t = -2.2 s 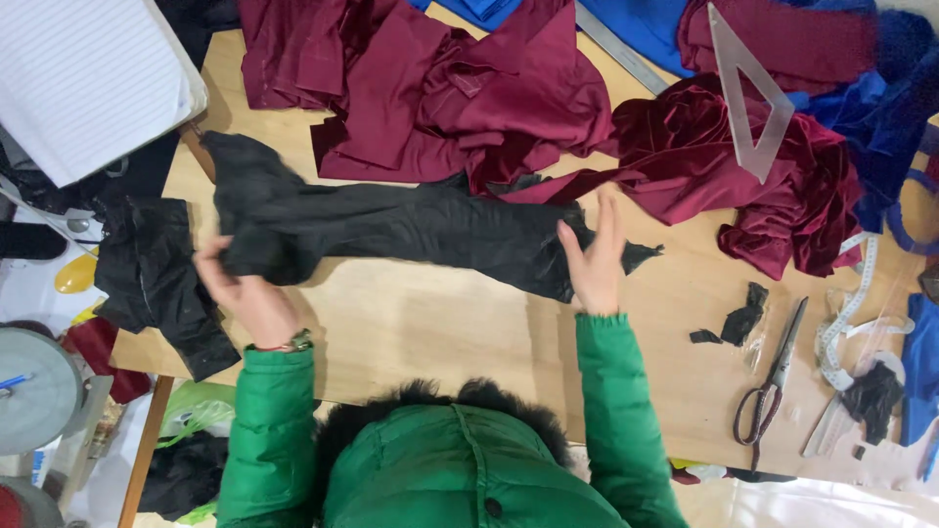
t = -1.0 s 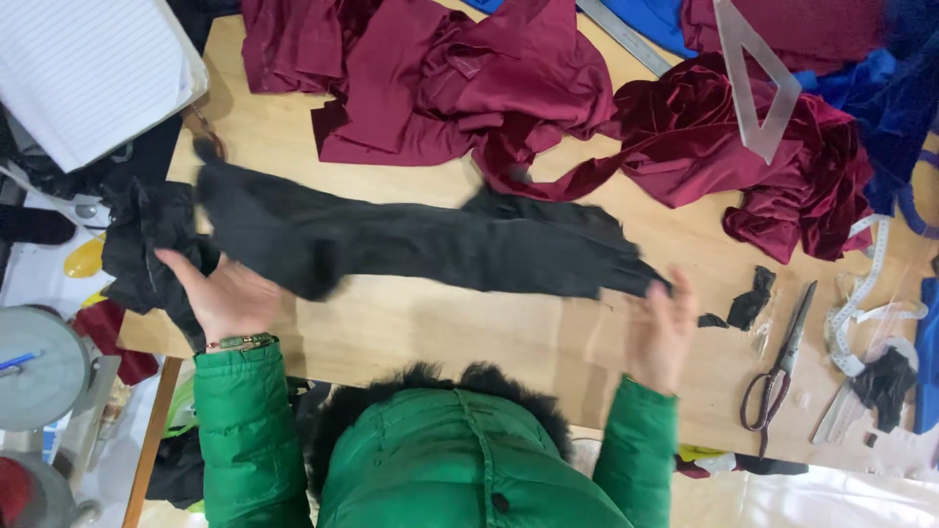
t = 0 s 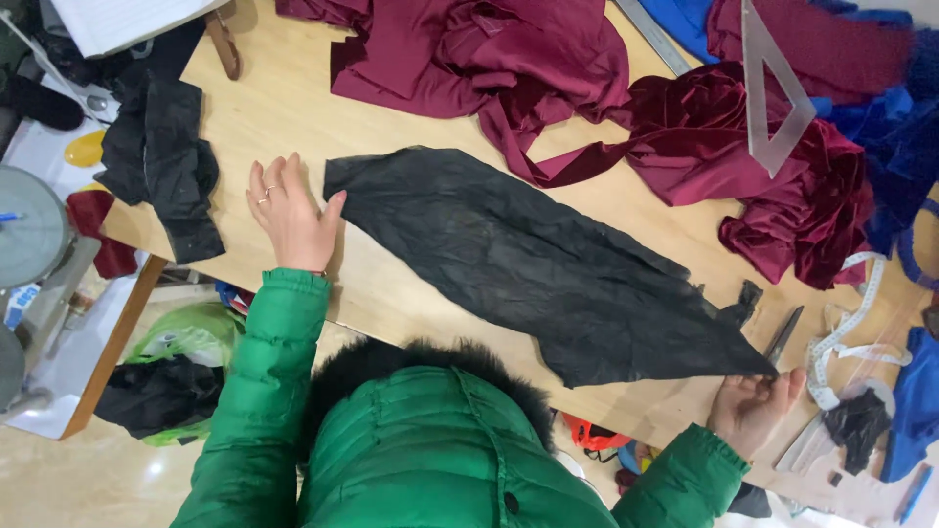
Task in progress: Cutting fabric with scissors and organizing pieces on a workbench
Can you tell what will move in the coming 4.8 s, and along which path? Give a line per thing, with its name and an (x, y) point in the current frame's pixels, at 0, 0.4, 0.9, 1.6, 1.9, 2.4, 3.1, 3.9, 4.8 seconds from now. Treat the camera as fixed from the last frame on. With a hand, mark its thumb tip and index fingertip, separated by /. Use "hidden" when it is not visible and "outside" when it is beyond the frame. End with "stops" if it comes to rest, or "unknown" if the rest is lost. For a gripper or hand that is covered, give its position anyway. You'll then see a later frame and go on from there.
long black fabric piece: (536, 271) (523, 266) (504, 257) (505, 274) (558, 273) (617, 216) (508, 299) (488, 244) (586, 276)
left hand: (341, 193)/(294, 158) (340, 197)/(326, 193) (349, 183)/(342, 177) (341, 197)/(335, 191) (337, 171)/(341, 173) (334, 67)/(327, 87) (194, 212)/(189, 221) (337, 192)/(290, 166) (583, 349)/(627, 301)
right hand: (779, 375)/(802, 375) (749, 348)/(754, 338) (809, 311)/(819, 309) (698, 301)/(701, 301) (798, 317)/(798, 317) (902, 253)/(920, 250) (644, 388)/(647, 371) (693, 304)/(732, 292) (641, 350)/(663, 340)

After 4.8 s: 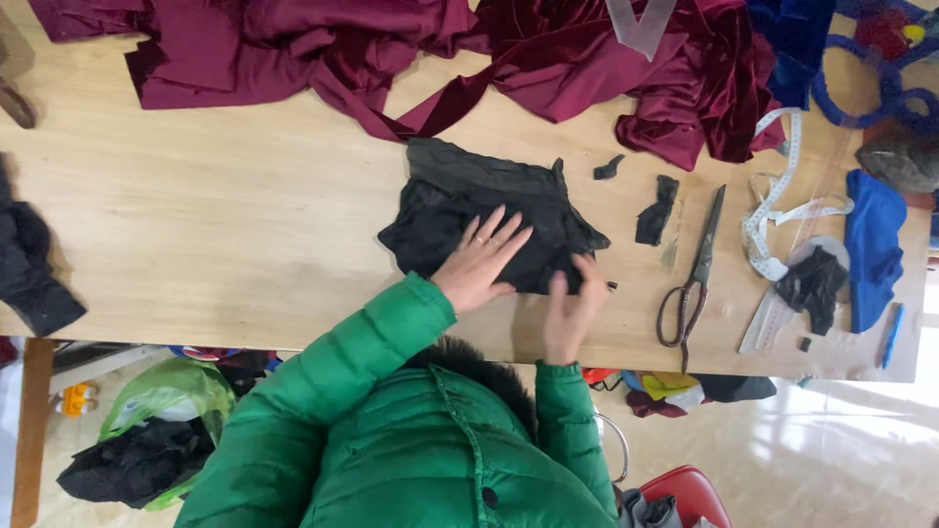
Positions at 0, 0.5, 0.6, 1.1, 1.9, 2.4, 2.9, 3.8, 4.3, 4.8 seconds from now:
long black fabric piece: (491, 217) (497, 219) (507, 211) (395, 231) (145, 482) (175, 463) stops
tailor's scissors: (695, 282) (695, 282) (695, 282) (695, 282) (695, 282) (695, 282) (695, 282) (728, 213) (727, 231) (727, 231)
left hand: (508, 291)/(531, 230) (507, 264)/(507, 246) (449, 234)/(427, 196) (386, 252)/(374, 240) (206, 476)/(185, 469) (244, 384)/(243, 384) (487, 353)/(485, 318) (582, 365)/(587, 305) (562, 371)/(595, 323) (555, 362)/(580, 322)
right hand: (560, 275)/(576, 258) (570, 243)/(583, 244) (583, 232)/(596, 231) (395, 330)/(387, 260) (236, 443)/(206, 415) (331, 417)/(327, 383) (596, 373)/(618, 351) (678, 285)/(712, 264) (739, 347)/(759, 350) (737, 333)/(749, 337)

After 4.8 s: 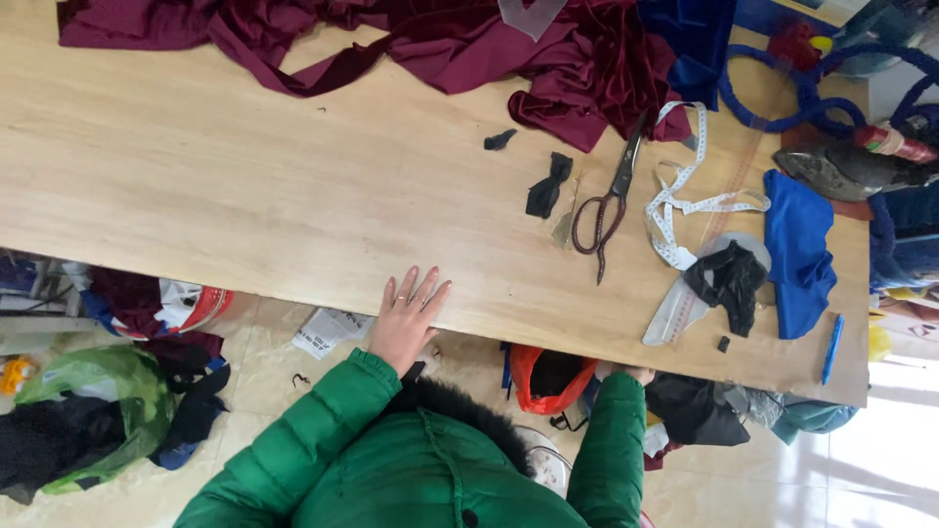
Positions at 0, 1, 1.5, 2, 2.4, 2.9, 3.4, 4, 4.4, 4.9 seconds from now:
beige cloth with red stripes: hidden hidden hidden hidden hidden hidden hidden (263, 320) (257, 354) (234, 374)
small wooden drawer with newspapers: hidden (632, 399) (634, 413) (599, 393) (604, 361) (534, 349) stops
wide wooden drawer with bags: hidden (286, 275) (286, 275) (286, 275) (279, 280) (258, 285) (267, 281) (173, 338) (183, 347) (188, 345)
left hand: (433, 332)/(452, 284) (442, 458)/(429, 407) (449, 463)/(446, 420) (306, 306)/(292, 297) (263, 276)/(237, 269) (232, 242)/(225, 236) (258, 291)/(260, 287) (206, 408)/(210, 405) (188, 455)/(196, 454) (191, 453)/(195, 449)
right hand: (652, 334)/(666, 341) (657, 470)/(654, 465) (615, 476)/(592, 467) (630, 420)/(593, 403) (651, 379)/(608, 337) (536, 370)/(509, 335) (432, 414)/(424, 377) (338, 442)/(346, 418) (307, 387)/(350, 358) (238, 393)/(299, 358)

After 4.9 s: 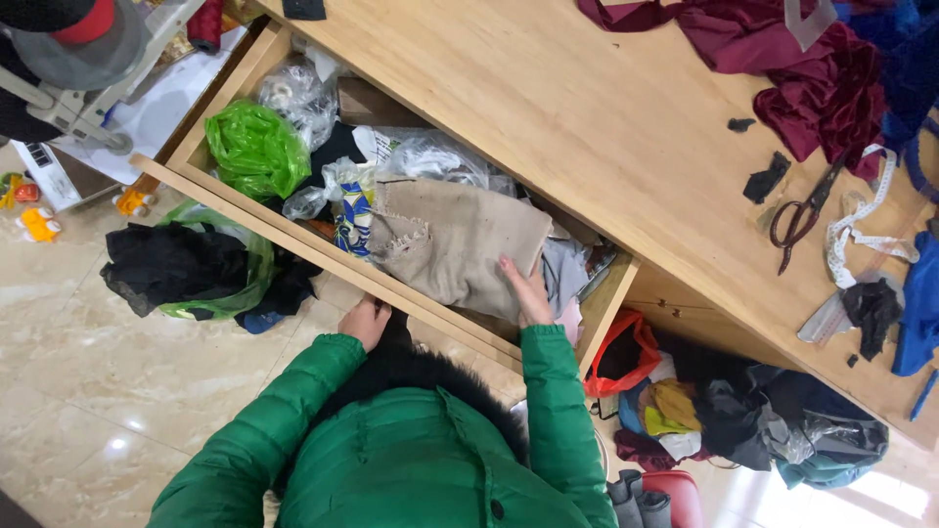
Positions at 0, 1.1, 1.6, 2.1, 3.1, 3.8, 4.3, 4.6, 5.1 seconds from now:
tailor's scissors: (805, 211) (805, 211) (805, 211) (805, 211) (805, 211) (805, 211) (805, 211) (805, 211) (828, 188)
beige cloth with red stripes: (462, 245) outside (636, 394) (608, 297) (562, 160) (541, 137) (545, 140) (548, 141) (583, 134)
wide wooden drawer with bags: (393, 213) (418, 189) hidden hidden hidden hidden hidden hidden hidden
oblong black fabric scrap: (766, 177) (766, 177) (766, 177) (766, 177) (766, 177) (768, 120) (938, 71) stops
tiny black fabric scrap: (741, 125) (741, 125) (741, 125) (741, 125) (741, 125) (768, 106) outside stops
left hand: (390, 303)/(379, 303) (432, 224)/(422, 233) (481, 239)/(476, 235) (581, 289)/(586, 281) (443, 19)/(406, 10) (540, 167)/(540, 96) (545, 178)/(545, 102) (553, 172)/(549, 95) (583, 142)/(579, 66)
right hand: (488, 257)/(515, 250) (661, 402)/(667, 395) (649, 448)/(644, 438) (671, 324)/(669, 347) (743, 230)/(741, 238) (723, 140)/(745, 137) (823, 178)/(865, 169) (724, 196)/(743, 178) (812, 206)/(828, 186)

